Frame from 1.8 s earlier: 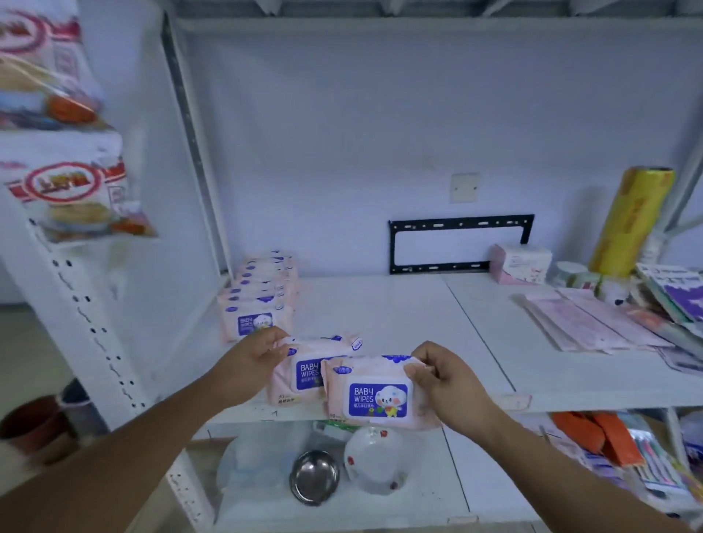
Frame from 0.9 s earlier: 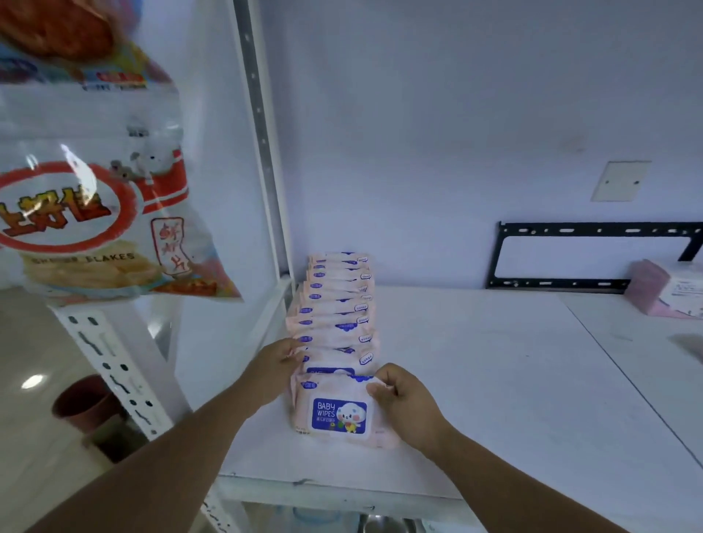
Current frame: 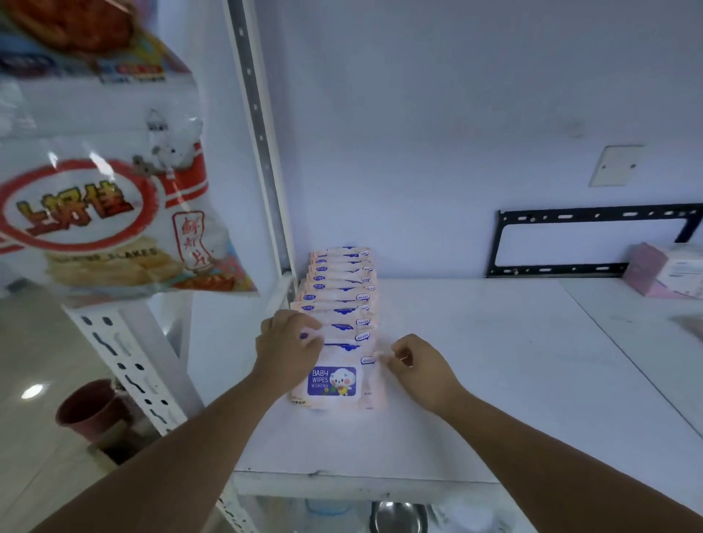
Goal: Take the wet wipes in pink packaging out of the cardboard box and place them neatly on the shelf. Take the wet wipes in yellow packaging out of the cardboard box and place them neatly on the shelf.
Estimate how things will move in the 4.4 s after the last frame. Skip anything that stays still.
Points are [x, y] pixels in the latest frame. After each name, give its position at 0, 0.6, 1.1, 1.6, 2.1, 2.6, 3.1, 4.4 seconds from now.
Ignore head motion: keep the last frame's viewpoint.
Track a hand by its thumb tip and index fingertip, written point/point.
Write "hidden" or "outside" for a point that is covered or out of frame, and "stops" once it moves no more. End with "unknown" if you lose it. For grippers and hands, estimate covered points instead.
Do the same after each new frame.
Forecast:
pink baby wipes pack: [344, 340] [331, 349] stops
left hand: [319, 336]/[317, 327] [534, 452]/[542, 457] outside outside outside outside outside outside
right hand: [385, 355]/[395, 358] [635, 504]/[636, 507] outside outside outside outside outside outside

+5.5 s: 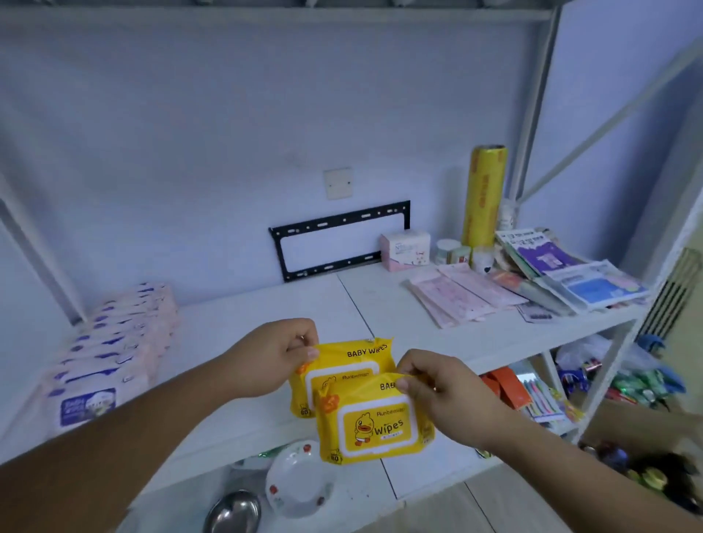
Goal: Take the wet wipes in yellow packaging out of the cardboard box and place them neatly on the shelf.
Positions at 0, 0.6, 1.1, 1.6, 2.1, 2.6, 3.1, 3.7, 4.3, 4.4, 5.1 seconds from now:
yellow baby wipes pack: [343, 371] [200, 333] [191, 300] [193, 285] [200, 284] [202, 284] [201, 281] [197, 278] [197, 278] [197, 278] hidden
yellow baby wipes pack: [373, 419] [224, 367] [213, 326] [205, 308] [206, 308] [204, 302] stops
left hand: [315, 350]/[308, 359] [177, 317]/[170, 324] [172, 290]/[166, 294] [177, 276]/[172, 277] [183, 276]/[181, 277] [184, 275]/[186, 276] [180, 276]/[180, 276] [187, 286]/[187, 287] [257, 320]/[255, 321] [270, 340]/[267, 342] [394, 467]/[392, 467]
right hand: [402, 381]/[405, 391] [244, 333]/[241, 340] [228, 297]/[226, 303] [218, 283]/[219, 286] [217, 286]/[219, 290] [214, 281]/[213, 283] [212, 279]/[214, 278] [232, 281]/[239, 280] [291, 320]/[293, 327] [306, 340]/[309, 349] [466, 507]/[473, 518]

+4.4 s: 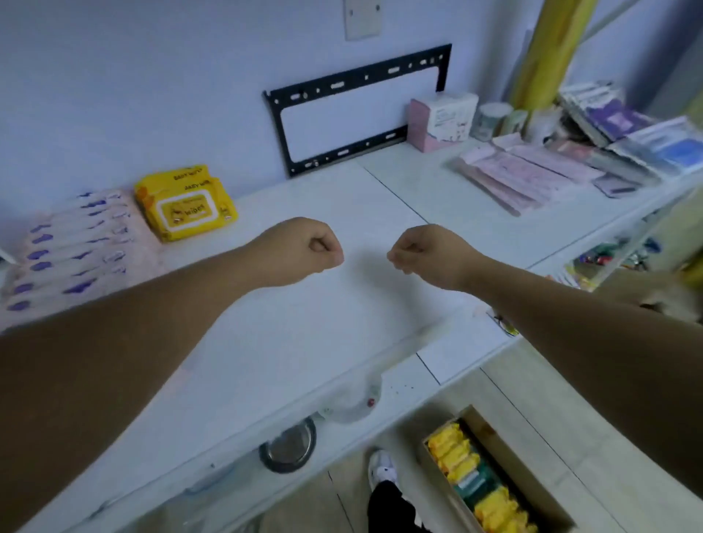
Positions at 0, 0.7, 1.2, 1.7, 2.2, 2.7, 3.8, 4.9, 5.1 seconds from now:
yellow baby wipes pack: [491, 504] [491, 504] [491, 504] [491, 504] [491, 504] [497, 504] [509, 474] [556, 294] [363, 274]
yellow baby wipes pack: [502, 517] [502, 517] [502, 517] [502, 517] [502, 517] [506, 520] [538, 507] [625, 404] [416, 342]
left hand: [342, 259]/[338, 262] [560, 396]/[556, 397] [598, 492]/[593, 495] [542, 504]/[542, 505] [500, 523]/[497, 523] [499, 520]/[484, 499] [493, 467]/[489, 470] [481, 255]/[481, 274] [323, 249]/[316, 264]
right hand: [390, 254]/[395, 265] [633, 420]/[636, 428] [691, 513]/[688, 516] [612, 520]/[616, 528] outside [523, 515]/[520, 502] [558, 496]/[566, 504] [588, 283]/[623, 305] [424, 256]/[454, 271]

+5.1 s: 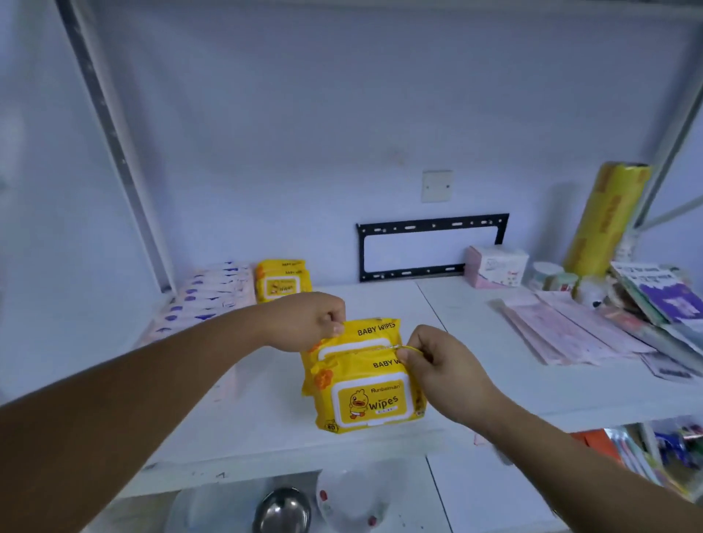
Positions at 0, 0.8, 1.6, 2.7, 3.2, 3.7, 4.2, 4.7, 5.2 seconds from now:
yellow baby wipes pack: [354, 344] [293, 291] [283, 282] stops
yellow baby wipes pack: [368, 392] [296, 314] [276, 300] [283, 293] stops
left hand: [342, 327]/[333, 333] [286, 281]/[283, 282] [273, 275]/[275, 277] [436, 343]/[435, 346] [638, 532]/outside outside outside outside outside
right hand: [403, 349]/[418, 365] [320, 294]/[325, 303] [300, 286]/[303, 290] [479, 354]/[477, 358] outside outside outside outside outside

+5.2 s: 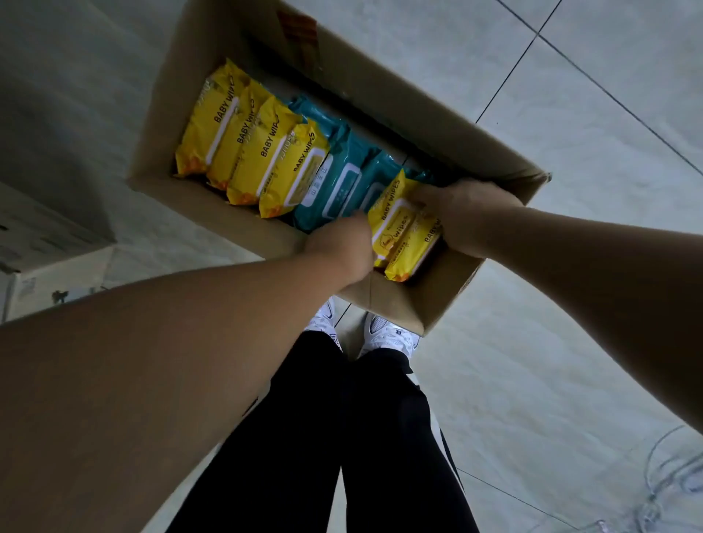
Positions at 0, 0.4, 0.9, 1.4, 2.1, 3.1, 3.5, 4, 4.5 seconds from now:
yellow baby wipes pack: [392, 214] [381, 208] [375, 181] hidden hidden hidden hidden hidden hidden
yellow baby wipes pack: [415, 244] [411, 251] [412, 230] hidden hidden hidden hidden hidden hidden
left hand: [373, 248]/[356, 226] [358, 215]/[347, 228] [341, 166]/[326, 172] unknown
right hand: [444, 215]/[414, 191] [429, 216]/[420, 207] [459, 212]/[436, 192] unknown

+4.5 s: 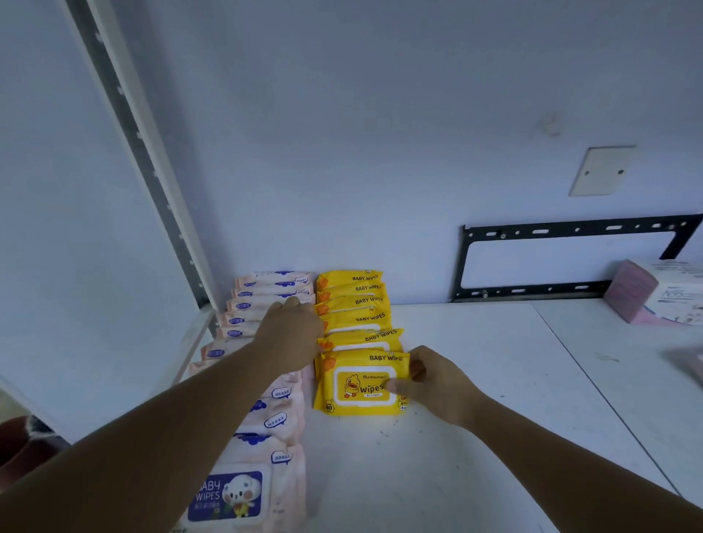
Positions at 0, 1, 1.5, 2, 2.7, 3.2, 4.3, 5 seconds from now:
yellow baby wipes pack: [360, 342] [367, 356] [367, 356] hidden hidden hidden hidden hidden
left hand: [324, 342]/[314, 334] [363, 348]/[366, 345] [637, 527]/[637, 528] outside outside outside outside outside
right hand: [387, 379]/[399, 369] [438, 393]/[451, 384] outside outside outside outside outside outside

